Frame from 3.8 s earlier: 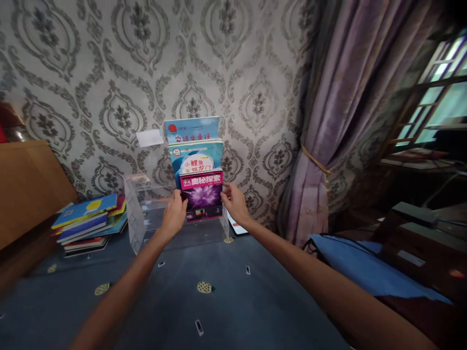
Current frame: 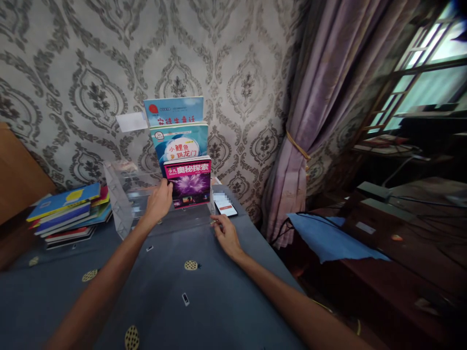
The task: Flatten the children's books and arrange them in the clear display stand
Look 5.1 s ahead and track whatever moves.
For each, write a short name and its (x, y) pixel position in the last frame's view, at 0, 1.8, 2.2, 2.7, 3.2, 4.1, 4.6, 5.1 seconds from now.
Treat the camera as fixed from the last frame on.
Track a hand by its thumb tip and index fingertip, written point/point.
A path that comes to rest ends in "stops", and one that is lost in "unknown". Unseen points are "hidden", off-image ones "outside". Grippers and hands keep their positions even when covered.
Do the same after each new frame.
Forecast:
blue book with yellow heart: (66, 200) (66, 200) (66, 199) (62, 202) (58, 239) (101, 305) (189, 286) (206, 284)
left hand: (170, 185)/(170, 185) (62, 270)/(90, 264) (95, 198)/(85, 194) (87, 201)/(83, 201) (69, 262)/(79, 241) (81, 297)/(83, 274) (182, 271)/(182, 245) (186, 252)/(189, 251)
right hand: (215, 224)/(208, 218) (212, 224)/(211, 218) (211, 223)/(210, 220) (210, 224)/(209, 221) (208, 224)/(208, 222) (208, 227)/(206, 227) (210, 230)/(202, 229) (193, 252)/(183, 244)

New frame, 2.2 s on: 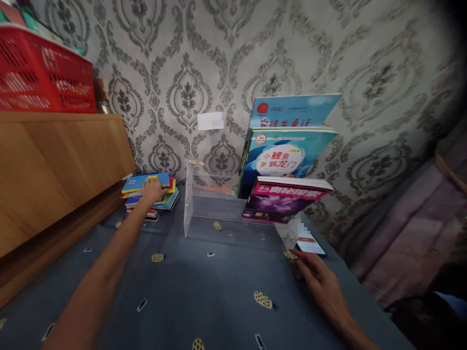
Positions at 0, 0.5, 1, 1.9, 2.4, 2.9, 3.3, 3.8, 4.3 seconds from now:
blue book with yellow heart: (147, 182) (145, 184) (139, 216) (160, 293) (264, 333) (293, 345) (293, 347) outside (290, 343)
left hand: (166, 187)/(159, 181) (161, 188)/(156, 187) (144, 240)/(152, 223) (148, 277)/(149, 254) (252, 305)/(249, 269) (261, 284)/(261, 282) (260, 284)/(262, 284) (259, 283)/(266, 279) (258, 283)/(266, 279)
right hand: (295, 259)/(288, 251) (294, 259)/(287, 253) (292, 260)/(287, 254) (289, 262)/(281, 259) (290, 267)/(277, 259) (267, 286)/(252, 269) (268, 289)/(257, 267) (272, 285)/(266, 261) (275, 284)/(265, 262)

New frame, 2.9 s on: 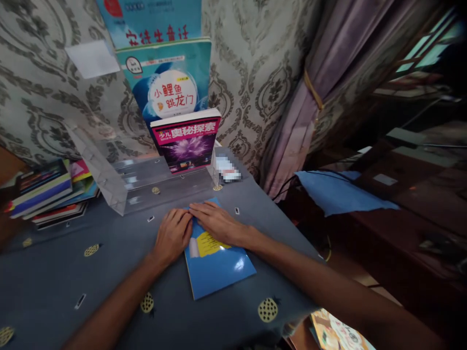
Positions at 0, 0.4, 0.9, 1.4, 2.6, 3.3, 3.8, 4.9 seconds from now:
right hand: (198, 219)/(187, 212) (199, 221)/(191, 209) (202, 216)/(198, 201) (204, 215)/(197, 202) (212, 216)/(203, 205) stops

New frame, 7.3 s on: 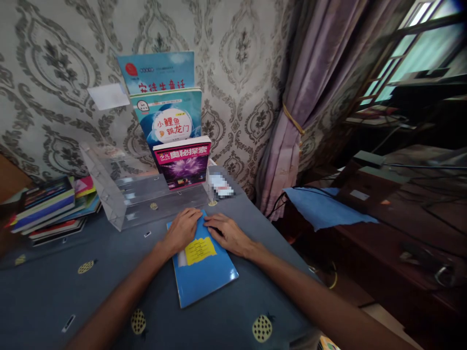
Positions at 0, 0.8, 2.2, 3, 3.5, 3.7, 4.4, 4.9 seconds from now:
left hand: (195, 220)/(204, 215) (195, 221)/(207, 213) (206, 227)/(209, 218) (207, 238)/(213, 230) (211, 246)/(218, 239) (214, 251)/(218, 242) (218, 264)/(224, 257) (218, 264)/(225, 259)
right hand: (208, 229)/(200, 226) (210, 226)/(202, 225) (216, 238)/(206, 232) (220, 244)/(209, 238) (224, 256)/(212, 247) (225, 260)/(213, 248) (233, 275)/(219, 266) (233, 276)/(219, 271)

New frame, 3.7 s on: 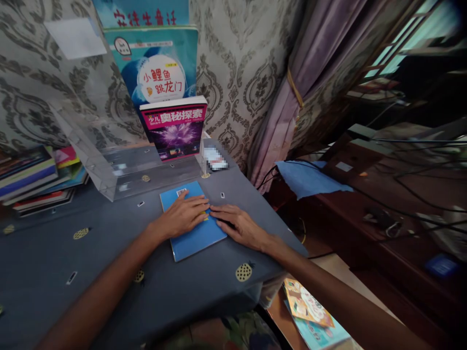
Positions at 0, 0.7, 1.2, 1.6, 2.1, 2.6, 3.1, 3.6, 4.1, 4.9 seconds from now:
blue book with yellow heart: (190, 220) (190, 220) (190, 220) (183, 213) stops
left hand: (207, 216)/(211, 210) (211, 227)/(216, 221) (210, 227)/(217, 223) (205, 219)/(210, 216) (206, 230)/(212, 221) (205, 247)/(211, 230) (193, 255)/(202, 238) (178, 261)/(187, 246) (166, 263)/(177, 253) (159, 219)/(166, 210)
right hand: (217, 223)/(207, 214) (224, 235)/(211, 228) (224, 236)/(212, 233) (217, 228)/(205, 227) (220, 239)/(207, 231) (218, 242)/(205, 231) (211, 247)/(196, 236) (198, 253)/(182, 242) (179, 267)/(168, 247) (179, 263)/(167, 245)

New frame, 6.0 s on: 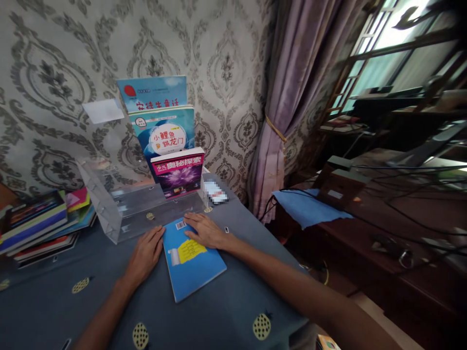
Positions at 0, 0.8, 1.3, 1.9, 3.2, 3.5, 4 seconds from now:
blue book with yellow heart: (191, 256) (210, 311) (220, 339) (224, 340) (195, 252) (184, 245) (183, 250)
left hand: (162, 240)/(166, 229) (165, 296)/(173, 269) outside/(196, 346) outside/(201, 339) (155, 242)/(172, 241) (151, 225)/(169, 223) (163, 236)/(164, 240)
right hand: (185, 232)/(182, 220) (198, 279)/(190, 255) (205, 303)/(195, 272) (246, 316)/(219, 301) (216, 258)/(204, 237) (201, 243)/(197, 241) (189, 237)/(197, 238)

